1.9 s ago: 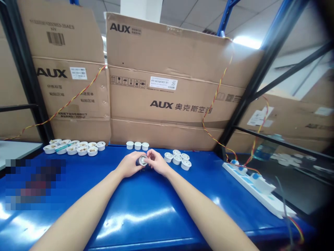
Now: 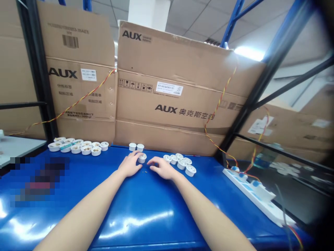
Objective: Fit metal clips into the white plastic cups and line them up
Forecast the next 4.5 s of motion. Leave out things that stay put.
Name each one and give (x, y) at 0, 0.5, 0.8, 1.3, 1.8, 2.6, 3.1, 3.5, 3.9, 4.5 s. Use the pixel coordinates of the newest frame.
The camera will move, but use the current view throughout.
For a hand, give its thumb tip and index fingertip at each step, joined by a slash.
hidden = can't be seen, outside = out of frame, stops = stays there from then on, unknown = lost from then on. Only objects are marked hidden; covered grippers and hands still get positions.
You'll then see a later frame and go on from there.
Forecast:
white plastic cup: (142, 158) (142, 158) (142, 158) (144, 160) (145, 161) (147, 163) (157, 158) (160, 158) (164, 157) (164, 157)
white plastic cup: (133, 146) (133, 146) (133, 146) (133, 146) (133, 146) (133, 146) (133, 146) (133, 146) (134, 153) (139, 161)
left hand: (141, 165)/(144, 154) (141, 165)/(144, 155) (141, 165)/(144, 154) (145, 164)/(148, 155) (146, 166)/(148, 158) (147, 167)/(150, 158) (137, 158)/(137, 149) (136, 155)/(134, 145) (136, 156)/(135, 152) (141, 164)/(142, 162)
right hand: (151, 167)/(146, 163) (143, 173)/(143, 173) (143, 173)/(143, 173) (148, 160)/(148, 160) (147, 161)/(147, 162) (149, 159)/(150, 156) (154, 158)/(154, 155) (156, 160)/(152, 156) (149, 173)/(143, 170) (148, 173)/(144, 172)

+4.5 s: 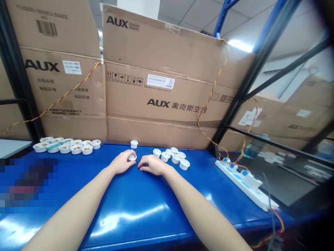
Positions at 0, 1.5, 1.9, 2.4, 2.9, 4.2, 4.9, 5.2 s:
white plastic cup: (132, 158) (139, 159) (140, 159) (143, 154) (152, 153) (156, 153) stops
white plastic cup: (134, 144) (134, 144) (134, 144) (134, 144) (134, 144) (138, 158) (135, 157) (136, 156)
left hand: (135, 161)/(136, 158) (139, 163)/(142, 153) (142, 163)/(144, 155) (139, 161)/(140, 149) (139, 155)/(137, 146) (143, 160)/(144, 159) (141, 157)/(142, 159) (139, 160)/(138, 145)
right hand: (141, 170)/(138, 169) (141, 156)/(141, 158) (140, 157)/(145, 157) (138, 158)/(141, 151) (149, 155)/(151, 151) (142, 157)/(141, 161) (142, 156)/(143, 160) (145, 152)/(144, 156)

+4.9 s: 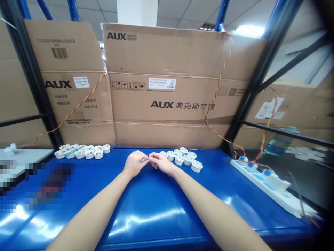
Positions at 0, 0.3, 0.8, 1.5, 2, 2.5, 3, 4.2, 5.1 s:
white plastic cup: (163, 155) (163, 155) (163, 155) (163, 155) (163, 155) (163, 155) (161, 157) (152, 160) (152, 157)
white plastic cup: (142, 160) (143, 159) (145, 160) (148, 163) (149, 162) (143, 159) (140, 158) (141, 160) (140, 158)
left hand: (149, 160)/(149, 161) (147, 162)/(145, 147) (148, 165)/(147, 157) (151, 168)/(150, 159) (152, 168)/(151, 158) (145, 164)/(144, 153) (142, 162)/(142, 155) (144, 166)/(144, 158) (138, 160)/(143, 155)
right hand: (149, 158)/(150, 162) (152, 154)/(152, 158) (149, 158)/(149, 159) (149, 160)/(152, 159) (150, 156)/(152, 158) (151, 164)/(150, 161) (158, 160)/(160, 152) (151, 166)/(150, 153) (152, 162)/(151, 154)

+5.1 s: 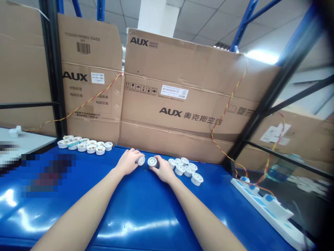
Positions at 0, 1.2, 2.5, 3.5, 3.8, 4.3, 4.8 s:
white plastic cup: (180, 170) (180, 170) (180, 170) (180, 170) (180, 170) (180, 170) (171, 166)
white plastic cup: (172, 163) hidden (144, 159) (141, 159) (131, 153) (137, 147) (137, 147)
white plastic cup: (152, 162) (151, 151) stops
white plastic cup: (141, 160) (144, 150) stops
white plastic cup: (178, 162) hidden (153, 162) (157, 160) (158, 160) (159, 152) (159, 152)
left hand: (139, 163)/(145, 158) (144, 163)/(146, 159) (142, 160)/(149, 158) (139, 161)/(145, 157) (132, 156)/(130, 149) (135, 157)/(135, 153) (135, 159)/(135, 154)
right hand: (152, 167)/(152, 159) (165, 165)/(171, 156) (156, 164)/(150, 158) (156, 165)/(159, 156) (157, 160)/(161, 161) (154, 166)/(155, 159) (171, 160)/(179, 156)

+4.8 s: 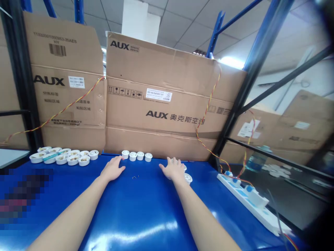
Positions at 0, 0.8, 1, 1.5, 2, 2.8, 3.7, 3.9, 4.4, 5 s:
white plastic cup: (162, 170) (149, 165) (141, 165) (137, 165) (128, 165) (124, 162) (123, 159) stops
left hand: (124, 166)/(124, 160) (125, 167)/(126, 165) (125, 166)/(130, 163) (129, 171)/(139, 162) (130, 171)/(131, 160) (124, 167)/(124, 156) (127, 164)/(130, 165) (134, 168)/(138, 163) (136, 172)/(141, 166) (135, 181)/(145, 176)
right hand: (160, 163)/(169, 158) (152, 169)/(147, 161) (151, 166)/(156, 156) (145, 171)/(142, 162) (147, 170)/(143, 163) (149, 168)/(152, 166) (147, 169)/(148, 170) (157, 165)/(159, 167) (169, 168)/(174, 162) (161, 174)/(161, 164)

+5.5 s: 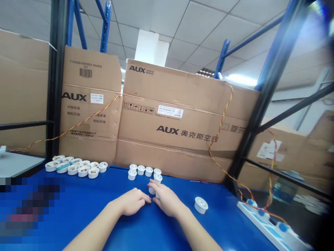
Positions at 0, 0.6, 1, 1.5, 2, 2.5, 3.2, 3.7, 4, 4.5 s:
white plastic cup: (152, 188) (144, 186) (142, 185) (142, 188) (140, 184) (139, 176) stops
white plastic cup: hidden (154, 189) (153, 187) (150, 190) (149, 186) (149, 178) stops
white plastic cup: (200, 205) (200, 205) (200, 205) (200, 205) (200, 205) (200, 205) (156, 192) (153, 187) (162, 178) (167, 181)
left hand: (144, 202)/(155, 205) (143, 190)/(147, 182) (141, 189)/(144, 176) (141, 187)/(147, 186) (138, 189)/(137, 182) (138, 189)/(142, 188) (139, 195)/(147, 191) (139, 194)/(147, 190) (139, 194)/(147, 190) (140, 195)/(147, 193)
right hand: (156, 200)/(148, 186) (152, 196)/(148, 181) (153, 195)/(152, 183) (152, 189)/(144, 187) (155, 189)/(156, 181) (167, 183)/(170, 180) (154, 201)/(152, 186) (156, 191)/(147, 185) (163, 183)/(161, 172) (169, 187)/(171, 182)

